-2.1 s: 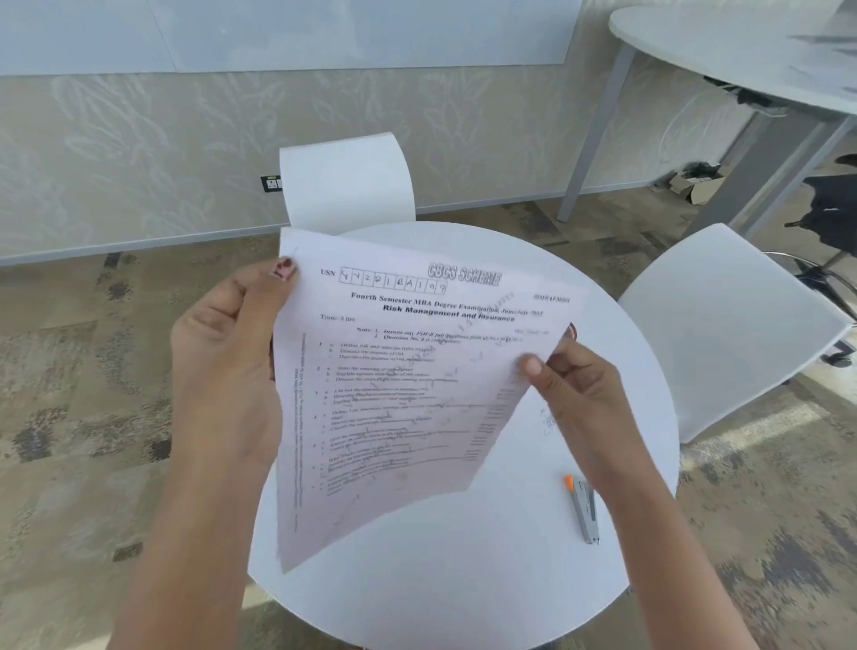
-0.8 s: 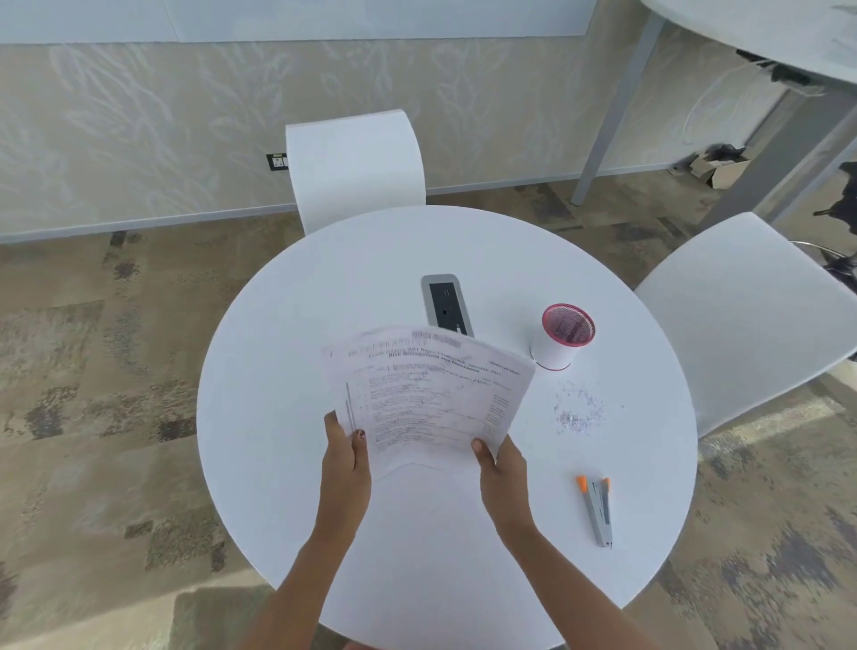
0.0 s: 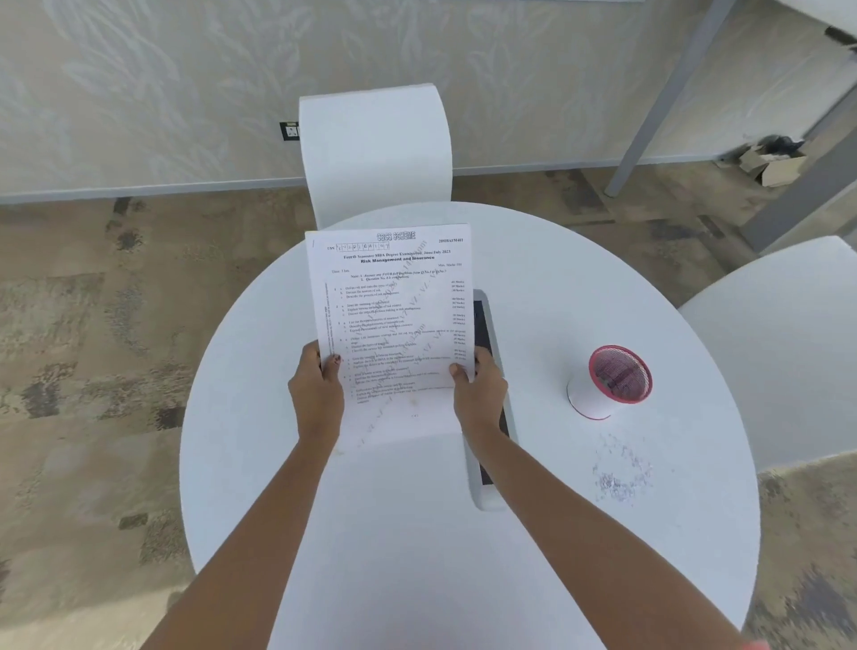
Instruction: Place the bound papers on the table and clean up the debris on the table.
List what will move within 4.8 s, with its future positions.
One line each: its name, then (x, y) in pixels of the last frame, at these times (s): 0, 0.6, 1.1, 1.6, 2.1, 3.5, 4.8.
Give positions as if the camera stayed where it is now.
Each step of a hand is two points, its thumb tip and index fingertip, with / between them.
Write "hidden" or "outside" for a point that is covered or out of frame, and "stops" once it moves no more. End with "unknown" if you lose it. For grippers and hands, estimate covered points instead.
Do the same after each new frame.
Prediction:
left hand: (327, 360)/(330, 352) (337, 327)/(333, 307) (354, 359)/(338, 333) (357, 384)/(337, 358) (355, 383)/(333, 356) (439, 507)/(420, 466) (437, 507)/(420, 464)
right hand: (461, 368)/(463, 357) (448, 339)/(455, 316) (437, 362)/(443, 338) (409, 378)/(442, 351) (417, 378)/(444, 353) (651, 513)/(655, 449) (679, 518)/(676, 473)

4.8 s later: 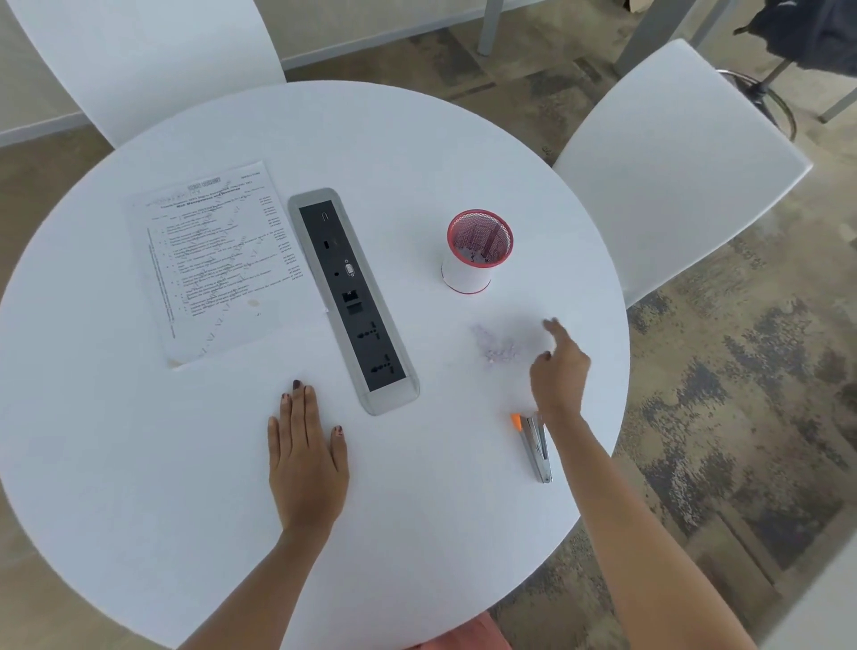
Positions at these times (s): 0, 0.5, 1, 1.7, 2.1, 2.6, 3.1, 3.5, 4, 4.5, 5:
pile of small staple debris: (494, 344) (484, 338) (482, 341) (478, 345) (479, 346) (478, 349) (476, 352) (475, 354) (469, 359) stops
right hand: (558, 360)/(551, 321) (460, 357)/(500, 334) (489, 333)/(473, 304) (509, 331)/(497, 294) (530, 355)/(523, 318) (453, 352)/(486, 324) (493, 410)/(468, 384) (490, 359)/(476, 355) (511, 232)/(507, 220) (504, 234)/(486, 227) (505, 307)/(485, 288)

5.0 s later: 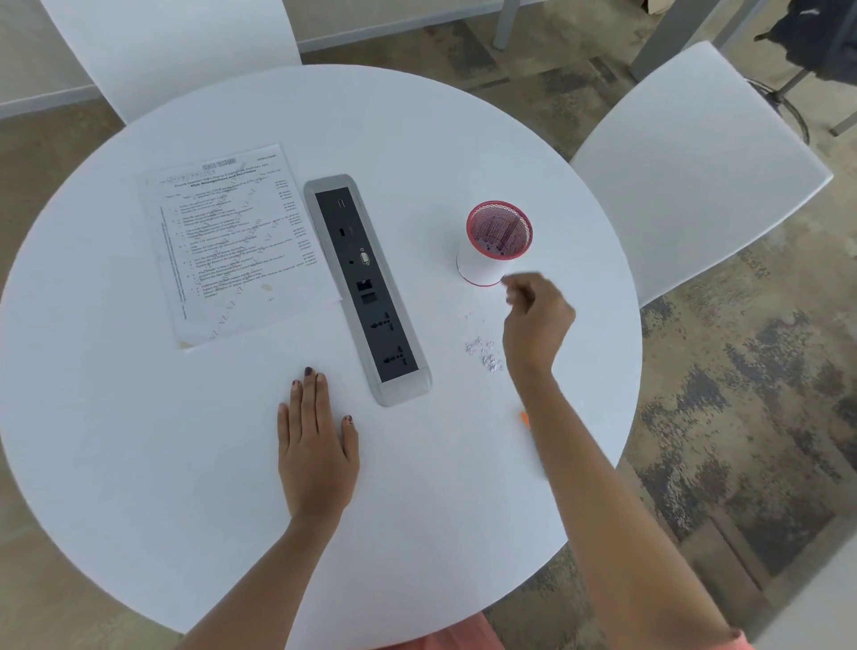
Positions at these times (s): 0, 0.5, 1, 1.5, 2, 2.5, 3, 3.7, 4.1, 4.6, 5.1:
right hand: (524, 303)/(504, 283) (468, 373)/(506, 348) (455, 319)/(483, 294) (492, 408)/(473, 353) (502, 365)/(485, 364) (523, 242)/(515, 229) (526, 226)/(506, 216) (539, 405)/(564, 372) (496, 386)/(506, 341) (453, 332)/(494, 303) (481, 399)/(473, 352)

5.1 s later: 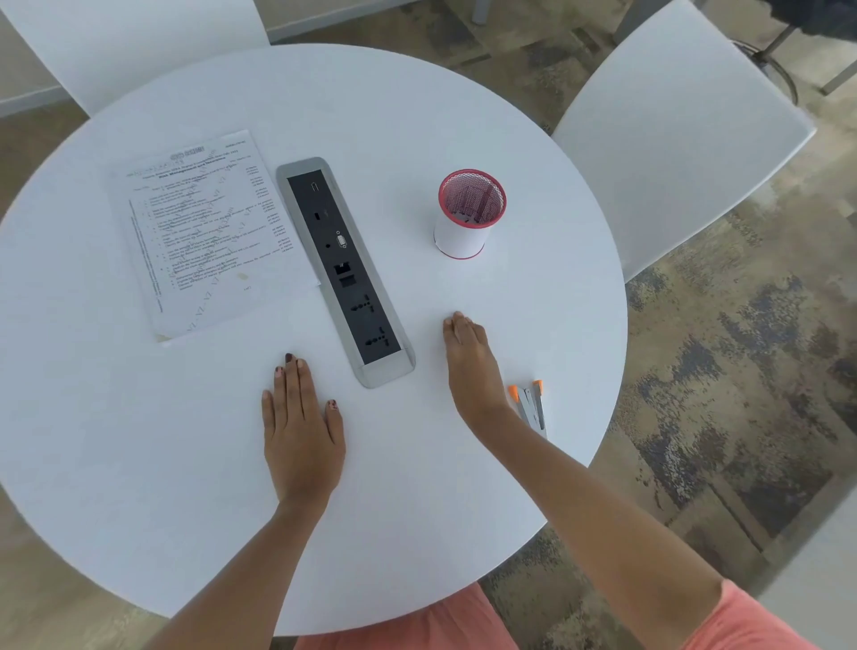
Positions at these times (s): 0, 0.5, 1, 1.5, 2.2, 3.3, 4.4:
pile of small staple debris: hidden hidden (467, 357) (467, 357) hidden (466, 342) (441, 347)
right hand: (466, 376)/(456, 330) (483, 362)/(467, 356) (502, 255)/(500, 252) (518, 186)/(493, 175) (454, 373)/(467, 295) (453, 379)/(503, 344) (444, 359)/(491, 330)

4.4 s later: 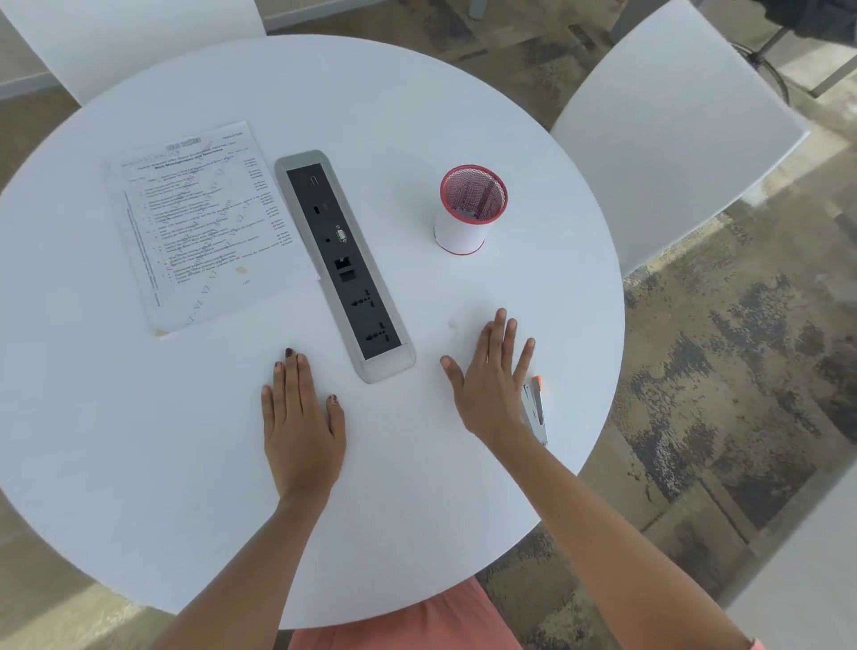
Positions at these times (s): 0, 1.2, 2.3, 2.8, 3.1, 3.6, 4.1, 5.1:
right hand: (445, 355)/(492, 326) (471, 361)/(447, 330) (469, 287)/(473, 279) (516, 184)/(490, 173) (509, 211)/(499, 203) (473, 366)/(459, 349) (460, 350)/(457, 337) (434, 357)/(439, 353)

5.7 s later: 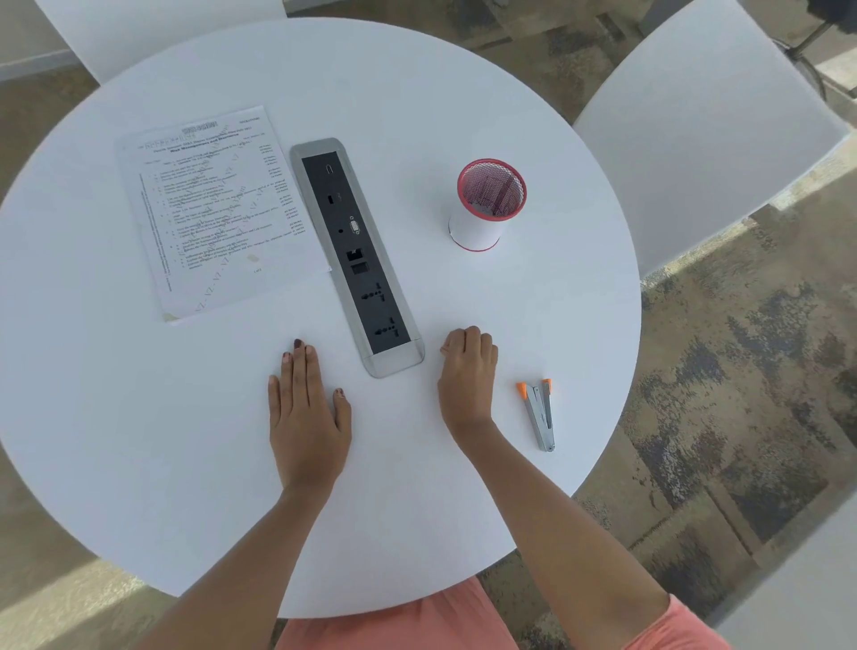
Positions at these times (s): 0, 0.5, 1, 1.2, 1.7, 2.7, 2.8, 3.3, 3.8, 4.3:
right hand: (475, 353)/(454, 354) (530, 276)/(517, 246) (531, 182)/(512, 158) (518, 225)/(509, 214) (453, 357)/(451, 355) (480, 361)/(483, 360) (487, 357)/(491, 355) (500, 324)/(485, 325) (530, 178)/(508, 171) (525, 166)/(503, 160)

